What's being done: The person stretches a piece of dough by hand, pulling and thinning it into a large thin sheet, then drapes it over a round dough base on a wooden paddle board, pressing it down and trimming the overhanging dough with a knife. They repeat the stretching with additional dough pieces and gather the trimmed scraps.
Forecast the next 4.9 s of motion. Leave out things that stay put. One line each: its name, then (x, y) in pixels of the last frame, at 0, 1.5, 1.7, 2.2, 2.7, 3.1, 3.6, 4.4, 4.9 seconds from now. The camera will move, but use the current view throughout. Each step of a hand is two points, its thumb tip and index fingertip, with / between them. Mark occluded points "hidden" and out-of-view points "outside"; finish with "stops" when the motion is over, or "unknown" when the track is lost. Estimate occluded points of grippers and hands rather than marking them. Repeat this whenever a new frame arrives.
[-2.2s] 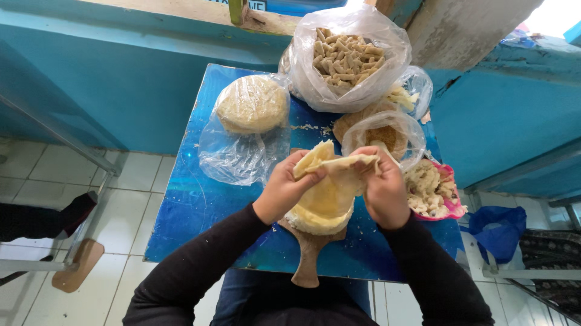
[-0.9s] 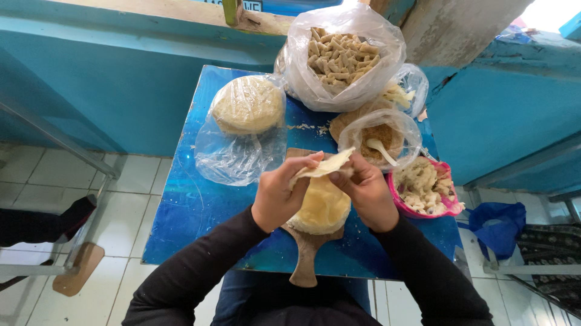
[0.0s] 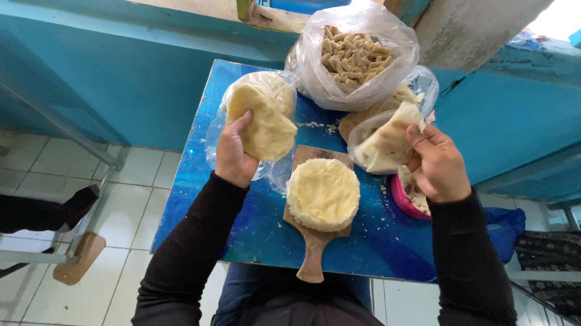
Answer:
thin bunch of dough wrappers: (263, 125) (314, 147) (316, 150) (315, 148) (317, 150) (314, 150) (312, 150) (314, 153) (318, 151)
thin pale dough wrapper: (389, 140) (323, 201) stops
left hand: (247, 112)/(251, 97) (290, 135)/(323, 134) (289, 140)/(321, 130) (299, 168)/(314, 128) (310, 181)/(314, 127) (307, 177)/(307, 126) (305, 177)/(307, 125) (316, 183)/(297, 126) (302, 180)/(294, 122)
right hand: (412, 131)/(396, 126) (309, 183)/(313, 174) (317, 176)/(317, 172) (317, 176)/(318, 169) (321, 173)/(315, 169) (318, 178)/(316, 174) (317, 183)/(314, 177) (317, 187)/(319, 179) (346, 146)/(344, 143)

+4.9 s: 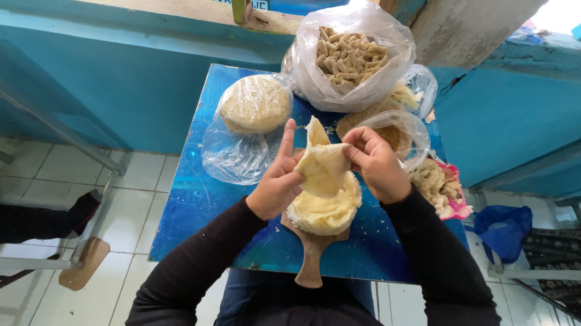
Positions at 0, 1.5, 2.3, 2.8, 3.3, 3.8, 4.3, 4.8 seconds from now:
thin bunch of dough wrappers: (317, 152) (263, 124) (272, 130) (291, 138) (292, 139) (293, 139) (315, 154) (316, 152)
thin pale dough wrapper: (327, 166) (401, 130) (325, 189) (324, 193) (324, 192) (325, 193) (320, 204) (320, 204)
left hand: (301, 182)/(292, 124) (238, 115)/(254, 100) (252, 121)/(261, 104) (267, 130)/(283, 113) (270, 131)/(286, 115) (271, 131)/(286, 116) (290, 146)/(312, 133) (306, 178)/(321, 137)
right hand: (345, 147)/(343, 144) (421, 113)/(413, 113) (335, 220)/(317, 205) (361, 201)/(348, 193) (354, 204)/(350, 196) (365, 202)/(359, 199) (333, 189)/(339, 180) (325, 180)/(321, 175)

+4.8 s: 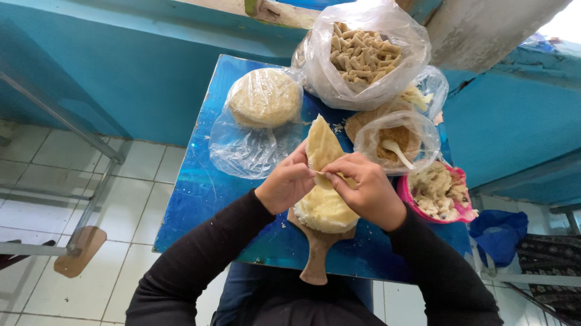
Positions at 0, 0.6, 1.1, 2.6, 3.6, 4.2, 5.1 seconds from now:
thin bunch of dough wrappers: (322, 149) (326, 160) (315, 152) (287, 136) (288, 138) (295, 143) (322, 151)
thin pale dough wrapper: hidden (337, 169) (368, 137) (366, 166) (330, 190) (328, 197) (328, 197)
left hand: (311, 175)/(327, 135) (310, 181)/(327, 138) (283, 160)/(307, 131) (269, 141)/(284, 113) (273, 140)/(289, 113) (281, 145)/(296, 122) (302, 163)/(324, 136)
right hand: (330, 178)/(326, 172) (344, 152)/(340, 146) (395, 112)/(378, 112) (377, 133)/(369, 140) (323, 213)/(318, 201) (337, 185)/(338, 169) (330, 174)/(336, 166)

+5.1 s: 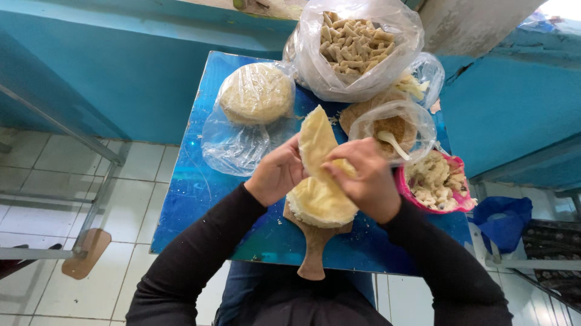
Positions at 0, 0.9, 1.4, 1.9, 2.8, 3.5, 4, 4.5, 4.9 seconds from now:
thin bunch of dough wrappers: (319, 145) (317, 145) (317, 142) (331, 154) (296, 127) (270, 123) (277, 124) (292, 192) (288, 212)
thin pale dough wrapper: hidden hidden hidden (340, 152) (373, 129) (329, 180) stops
left hand: (298, 158)/(321, 130) (315, 170)/(314, 120) (317, 174)/(309, 120) (312, 183)/(322, 130) (274, 147)/(281, 116) (259, 131)/(260, 100) (260, 133)/(266, 104) (282, 228)/(280, 174) (282, 258)/(268, 211)
right hand: (327, 168)/(332, 159) (324, 169)/(325, 164) (325, 165)/(325, 156) (353, 133)/(349, 128) (405, 98)/(403, 104) (320, 199)/(317, 191) (308, 201)/(307, 194) (308, 232)/(313, 206) (287, 253)/(290, 240)

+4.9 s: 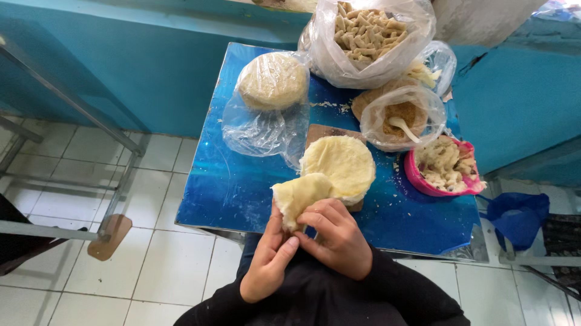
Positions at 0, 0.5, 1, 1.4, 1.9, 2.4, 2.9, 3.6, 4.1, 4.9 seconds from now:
thin bunch of dough wrappers: (300, 197) (305, 197) (307, 199) (311, 205) (303, 226) (261, 231) (229, 222) (276, 226) (338, 168) (334, 166)
thin pale dough wrapper: hidden hidden hidden hidden (328, 216) (360, 208) (333, 163) (337, 166) hidden hidden
left hand: (293, 240)/(281, 196) (303, 218)/(297, 210) (301, 224)/(301, 216) (296, 224)/(299, 218) (290, 200)/(292, 204) (232, 204)/(238, 205) (214, 209)/(220, 207) (274, 223)/(278, 215) (322, 144)/(317, 134) (313, 155)/(312, 125)
right hand: (298, 234)/(302, 221) (312, 228)/(314, 223) (310, 235)/(316, 221) (329, 220)/(323, 212) (340, 199)/(317, 194) (381, 172)/(362, 171) (335, 174)/(327, 165) (321, 228)/(320, 182) (354, 157)/(353, 141) (355, 142)/(354, 131)

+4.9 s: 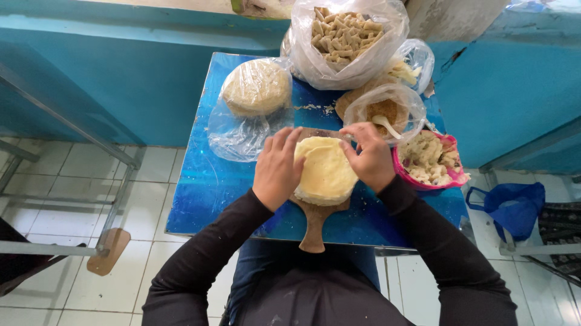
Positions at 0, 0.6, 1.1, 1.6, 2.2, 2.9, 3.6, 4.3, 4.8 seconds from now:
thick stack of round dough wrappers: (323, 171) (323, 171) (323, 171) (323, 171) (323, 171) (324, 180) (342, 175) (323, 156) (319, 161)
kitchen knife with dark handle: hidden hidden hidden hidden hidden (469, 101) (439, 147) (380, 164) (361, 179)
wooden paddle board: (317, 207) (317, 207) (317, 207) (317, 207) (317, 207) (317, 207) (317, 207) (317, 207) (320, 195)
left hand: (303, 158)/(300, 129) (316, 180)/(313, 149) (285, 133)/(276, 100) (248, 108)/(262, 94) (270, 133)/(269, 124) (317, 179)/(305, 165) (340, 174)/(351, 155) (315, 157)/(319, 149) (305, 171)/(295, 172)
right hand: (344, 143)/(343, 132) (323, 171)/(319, 146) (330, 169)/(333, 136) (424, 105)/(434, 97) (418, 119)/(429, 111) (483, 121)/(489, 121) (456, 164)/(441, 162) (399, 178)/(383, 182) (347, 215)/(363, 202)

